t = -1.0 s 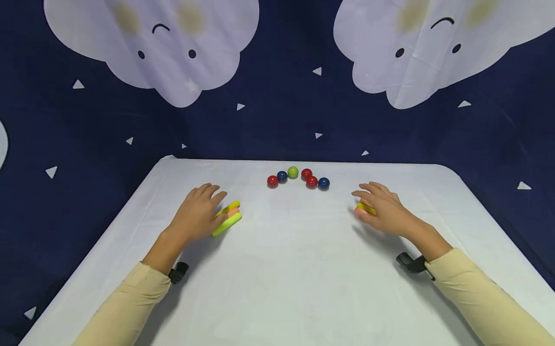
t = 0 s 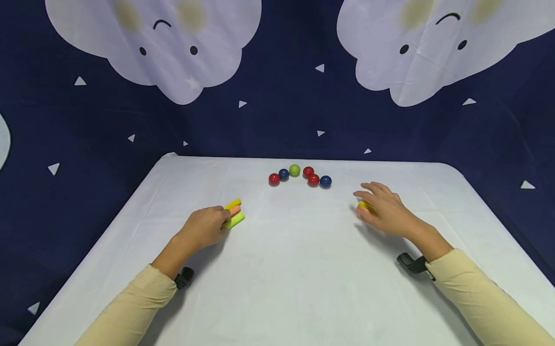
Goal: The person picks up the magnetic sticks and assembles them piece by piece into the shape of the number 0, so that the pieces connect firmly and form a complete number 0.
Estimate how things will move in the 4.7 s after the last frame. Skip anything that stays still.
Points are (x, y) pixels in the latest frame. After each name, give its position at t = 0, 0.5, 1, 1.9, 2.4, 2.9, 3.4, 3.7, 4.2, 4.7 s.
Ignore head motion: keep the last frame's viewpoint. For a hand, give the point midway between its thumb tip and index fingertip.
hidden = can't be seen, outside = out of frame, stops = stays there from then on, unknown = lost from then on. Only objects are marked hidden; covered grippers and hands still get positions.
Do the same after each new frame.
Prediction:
lime green magnetic stick: (232, 222) (243, 223) (270, 213) (299, 200) stops
dark blue magnetic ball: (325, 182) (325, 182) (325, 182) (325, 182) (325, 182) (330, 183) (333, 193) (328, 197) stops
left hand: (225, 228) (235, 227) (263, 213) (293, 201) stops
right hand: (357, 203) (358, 202) (350, 197) (337, 180) (329, 175) (332, 183) (330, 194) (328, 197) stops

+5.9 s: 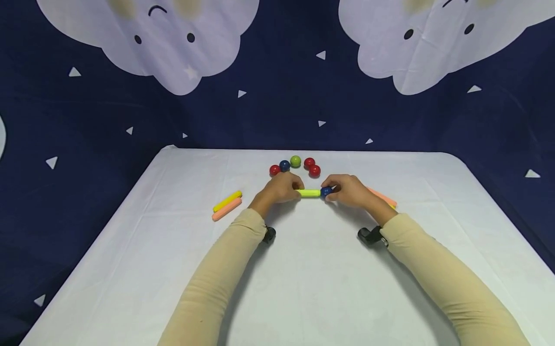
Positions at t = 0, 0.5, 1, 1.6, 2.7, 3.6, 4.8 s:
red magnetic ball: (275, 170) (275, 170) (275, 170) (276, 171) (268, 175) (269, 190) (282, 191)
left hand: (301, 194) (302, 194) (302, 193) (276, 170) (270, 175) (271, 191) (284, 193)

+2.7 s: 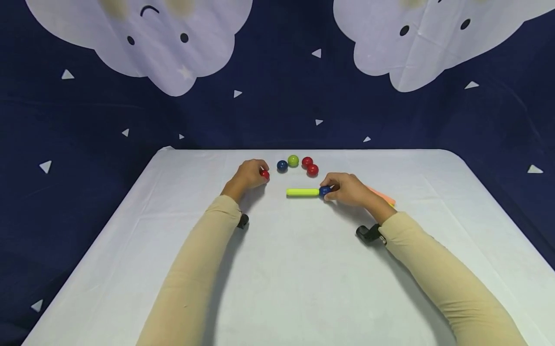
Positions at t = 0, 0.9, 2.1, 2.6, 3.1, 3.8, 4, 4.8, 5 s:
red magnetic ball: (265, 175) (267, 190) (279, 191) stops
salmon orange magnetic stick: (219, 213) (219, 213) (219, 213) (219, 213) (219, 213) (219, 213) (219, 213) (229, 213) (230, 215)
left hand: (267, 175) (269, 191) (282, 193) (281, 192) (270, 187) (224, 206) (216, 211) (226, 216) (230, 217)

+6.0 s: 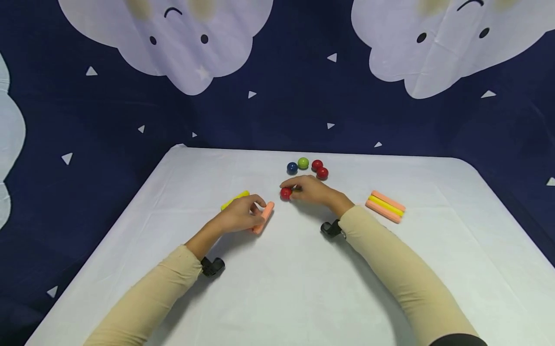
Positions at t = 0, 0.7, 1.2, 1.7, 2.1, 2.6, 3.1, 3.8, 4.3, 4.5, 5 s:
salmon orange magnetic stick: (264, 218) (275, 215) (282, 212) (284, 211) (287, 210) (286, 212) (285, 203) stops
left hand: (263, 214) (277, 212) (283, 211) (284, 208) (285, 208) (282, 207) (268, 191) (289, 190) stops
right hand: (287, 191) (288, 190) (289, 190) (288, 190) (288, 190) (288, 190) (288, 190) (320, 172) (327, 172) stops

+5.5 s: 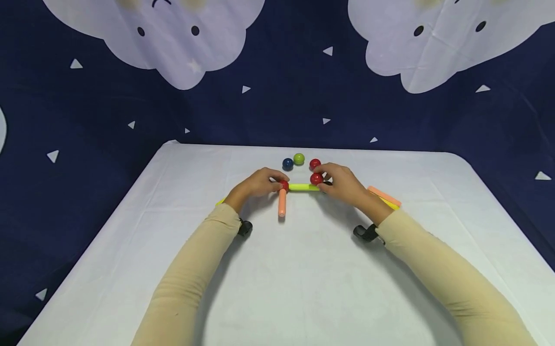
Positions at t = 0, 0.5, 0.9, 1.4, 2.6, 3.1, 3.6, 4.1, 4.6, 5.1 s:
red magnetic ball: (317, 179) (294, 215) (289, 224) (284, 224) (282, 219) stops
left hand: (286, 184) (286, 183) (286, 184) (286, 183) (286, 180) (285, 179) (262, 177) (237, 190) (236, 194) (240, 195)
right hand: (316, 180) (294, 217) (288, 225) (284, 225) (284, 222) (285, 218) (293, 186) (282, 181) stops

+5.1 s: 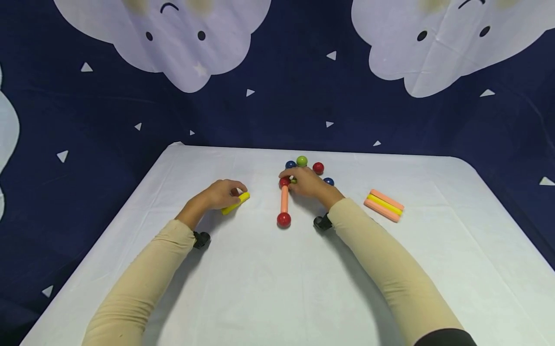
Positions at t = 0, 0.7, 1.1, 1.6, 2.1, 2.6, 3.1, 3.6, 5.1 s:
yellow magnetic stick: (236, 204) (240, 215) (261, 230) (276, 244) (281, 241) stops
left hand: (243, 197) (248, 206) (268, 219) (279, 232) (282, 232) (281, 231) (279, 229) (278, 208) (285, 216)
right hand: (285, 182) (284, 181) (283, 181) (284, 181) (284, 180) (283, 179) (284, 180) (284, 179) (319, 167)

